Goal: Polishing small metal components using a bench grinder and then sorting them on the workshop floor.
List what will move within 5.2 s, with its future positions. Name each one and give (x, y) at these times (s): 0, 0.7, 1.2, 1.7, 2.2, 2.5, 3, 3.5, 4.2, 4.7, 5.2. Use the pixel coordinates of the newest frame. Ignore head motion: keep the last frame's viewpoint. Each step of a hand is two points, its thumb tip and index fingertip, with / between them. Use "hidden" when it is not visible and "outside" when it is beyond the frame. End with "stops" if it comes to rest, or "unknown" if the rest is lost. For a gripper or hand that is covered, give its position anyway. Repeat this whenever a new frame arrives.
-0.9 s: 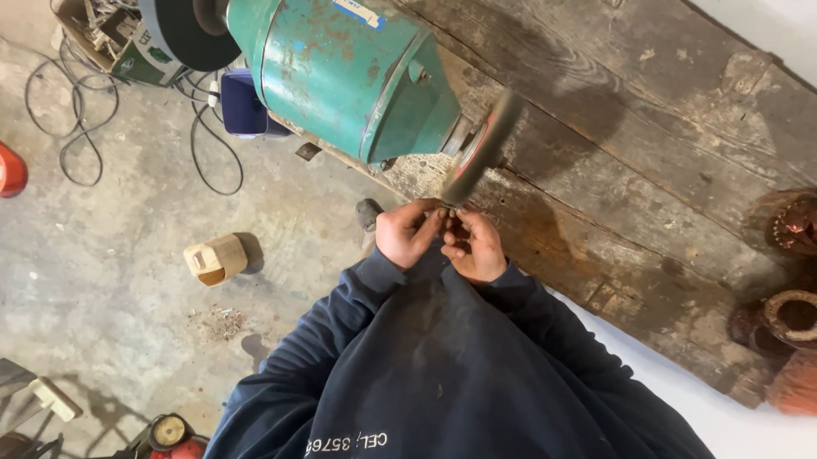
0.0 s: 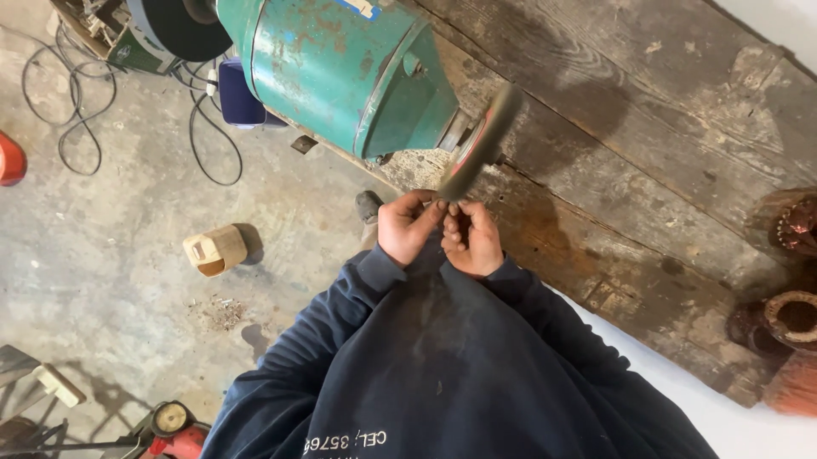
left hand: (440, 204)/(443, 200) (442, 204)/(448, 207) (434, 209)/(437, 209) (442, 204)/(444, 205) (442, 202)/(444, 201) (445, 205)/(446, 205) (437, 209)/(442, 208) (437, 207)/(446, 207) (442, 205)/(452, 209) (435, 224)/(439, 218) (430, 198)/(440, 206)
right hand: (463, 202)/(459, 215) (467, 200)/(461, 215) (453, 214)/(457, 204) (462, 200)/(460, 201) (461, 198)/(460, 198) (466, 201)/(464, 201) (460, 206)/(452, 206) (464, 202)/(457, 211) (472, 198)/(466, 208) (455, 225)/(453, 226) (445, 222)/(440, 218)

